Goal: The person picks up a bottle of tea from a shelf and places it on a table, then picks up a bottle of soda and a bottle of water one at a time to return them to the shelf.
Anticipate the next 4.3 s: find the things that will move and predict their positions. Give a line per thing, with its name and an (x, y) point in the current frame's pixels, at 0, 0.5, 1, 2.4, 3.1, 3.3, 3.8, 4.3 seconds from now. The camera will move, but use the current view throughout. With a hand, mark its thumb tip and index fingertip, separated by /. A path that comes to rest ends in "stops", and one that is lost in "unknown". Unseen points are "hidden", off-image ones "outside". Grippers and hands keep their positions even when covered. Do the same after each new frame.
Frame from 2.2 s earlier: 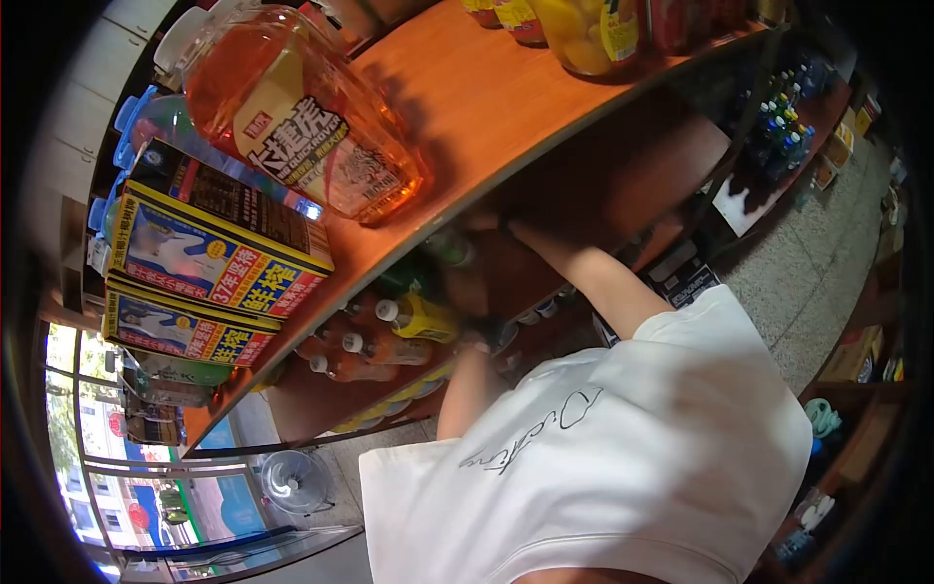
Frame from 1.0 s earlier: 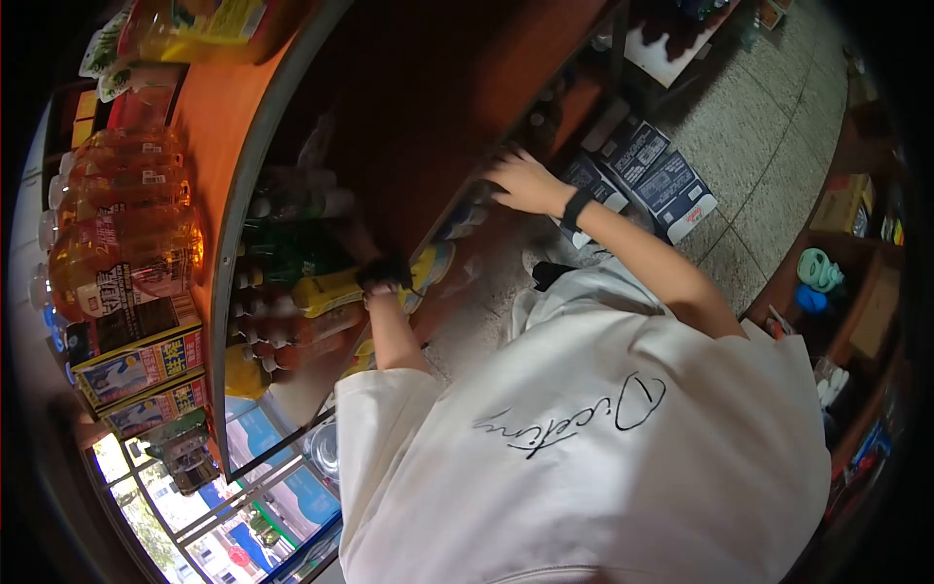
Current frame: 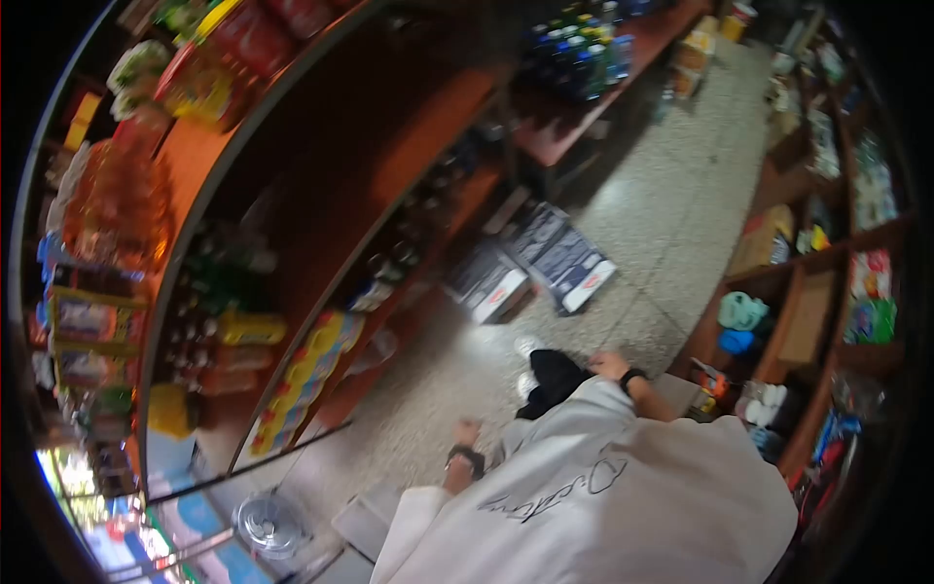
clear bottle with white cap and green-drop label: hidden (608, 23) (608, 23) (608, 23) (608, 23) (608, 23) (614, 14) outside
left hand: (481, 419)/(476, 422) (529, 398)/(518, 398) (661, 296)/(649, 293) (695, 83)/(691, 86) (664, 36)/(661, 38) (632, 29)/(624, 35) (621, 13)/(606, 13) outside
right hand: (589, 369)/(589, 363) (647, 373)/(651, 369) (733, 319)/(734, 321) (735, 122)/(733, 120) (693, 52)/(688, 53) (673, 35)/(667, 36) (647, 18)/(641, 20) outside

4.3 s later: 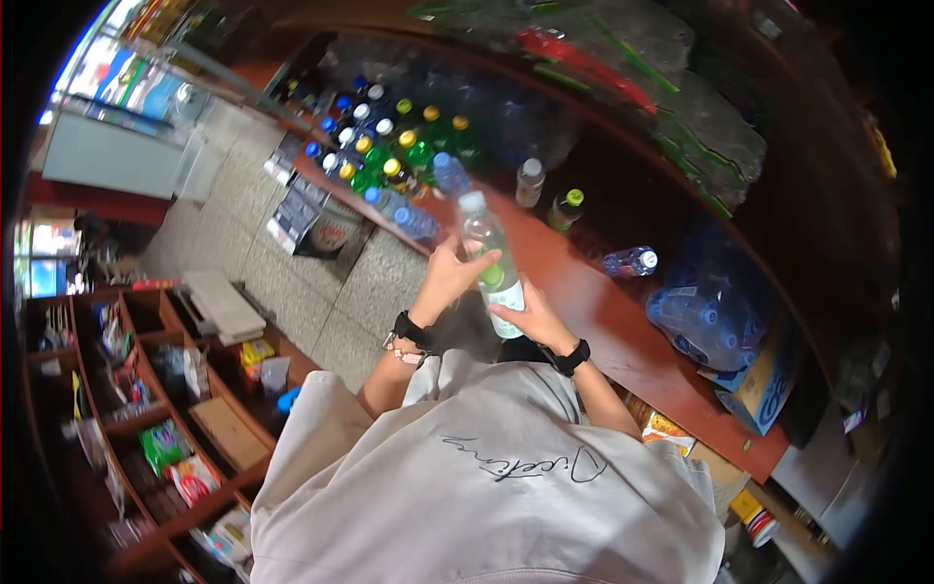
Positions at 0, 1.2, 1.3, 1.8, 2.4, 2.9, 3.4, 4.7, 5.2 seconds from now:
clear bottle with white cap and green-drop label: (492, 266) (239, 417) (233, 417) (188, 366) (154, 287) (145, 239) (138, 207) (193, 65) (202, 49)
left hand: (494, 256)/(481, 244) (225, 429)/(205, 425) (219, 428)/(200, 425) (175, 376)/(164, 374) (144, 296)/(139, 294) (133, 244)/(130, 241) (127, 210)/(125, 209) (170, 90)/(174, 77) (196, 76)/(203, 62)
right hand: (491, 306)/(500, 273) (267, 441)/(251, 413) (260, 441)/(246, 414) (209, 384)/(199, 364) (161, 304)/(160, 286) (149, 255)/(151, 240) (140, 220)/(144, 206) (179, 78)/(189, 65) (191, 59)/(198, 46)

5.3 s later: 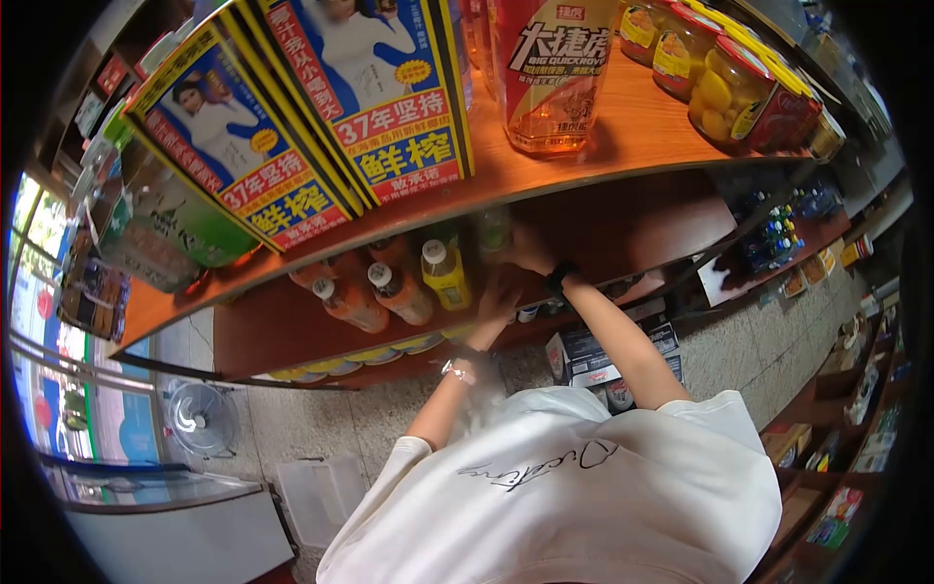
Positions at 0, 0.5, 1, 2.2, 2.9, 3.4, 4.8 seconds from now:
left hand: (518, 292)/(501, 262) (509, 303)/(508, 286) (592, 381)/(593, 373) (764, 494)/(763, 491) (817, 400)/(813, 398) (844, 364)/(841, 362) (828, 236)/(823, 236)
right hand: (488, 255)/(489, 220) (495, 248)/(495, 218) (627, 390)/(625, 386) (759, 498)/(760, 494) (827, 405)/(827, 402) (850, 369)/(850, 365) (831, 229)/(826, 227)

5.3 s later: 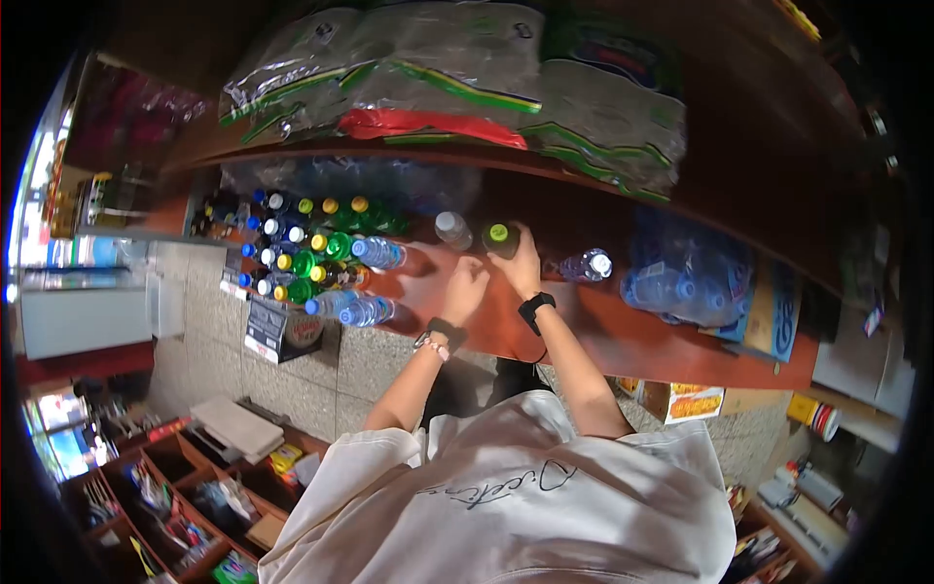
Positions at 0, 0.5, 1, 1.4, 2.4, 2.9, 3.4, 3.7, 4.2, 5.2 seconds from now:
clear bottle with white cap and green-drop label: (454, 231) (454, 231) (454, 231) (450, 235) (344, 468) (272, 514) (202, 464) (180, 448) (152, 435) (118, 357)
tea bottle with lime-green cap: (501, 239) (472, 324) (473, 307) (503, 252) (496, 275) (496, 275) (496, 275) hidden hidden hidden
left hand: (484, 272)/(477, 263) (475, 345)/(458, 315) (446, 355)/(439, 340) (461, 262)/(436, 239) (357, 487)/(331, 465) (291, 540)/(277, 532) (213, 496)/(205, 488) (188, 472)/(184, 466) (158, 450)/(158, 447) (122, 372)/(121, 365)
right hand: (490, 253)/(515, 221) (461, 344)/(465, 308) (461, 321)/(474, 292) (491, 263)/(511, 233) (370, 487)/(353, 460) (305, 540)/(290, 525) (221, 491)/(213, 479) (197, 474)/(189, 460) (162, 457)/(159, 445) (121, 373)/(121, 362)

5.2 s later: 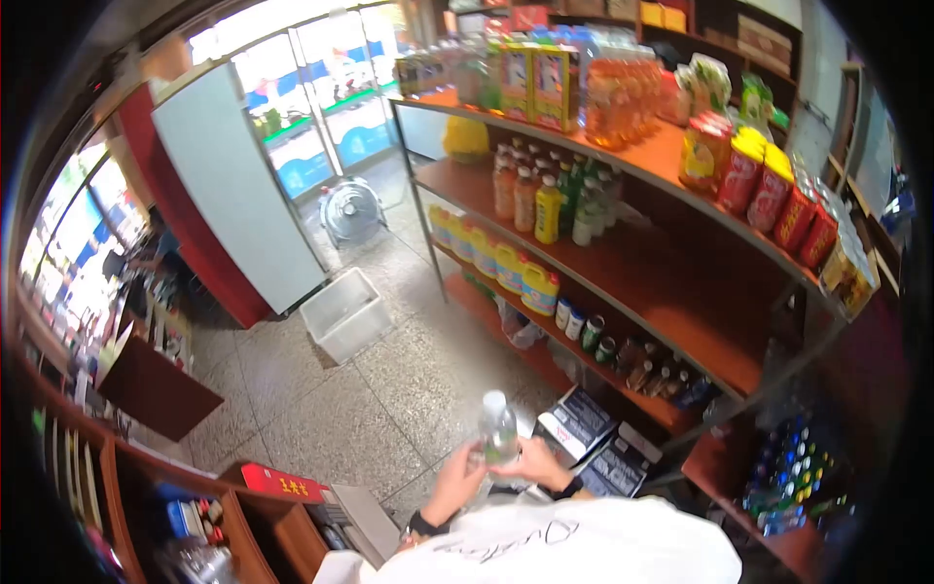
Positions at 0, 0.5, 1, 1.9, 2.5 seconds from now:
clear bottle with white cap and green-drop label: (498, 431) (520, 342) (559, 238) (569, 224) (569, 224)
left hand: (486, 464)/(480, 446) (504, 355)/(506, 343) (538, 251)/(544, 232) (548, 259)/(552, 243) (570, 369)/(572, 372)
right hand: (491, 469)/(496, 445) (514, 365)/(530, 342) (545, 251)/(568, 235) (568, 257)/(576, 250) (549, 429)/(557, 425)

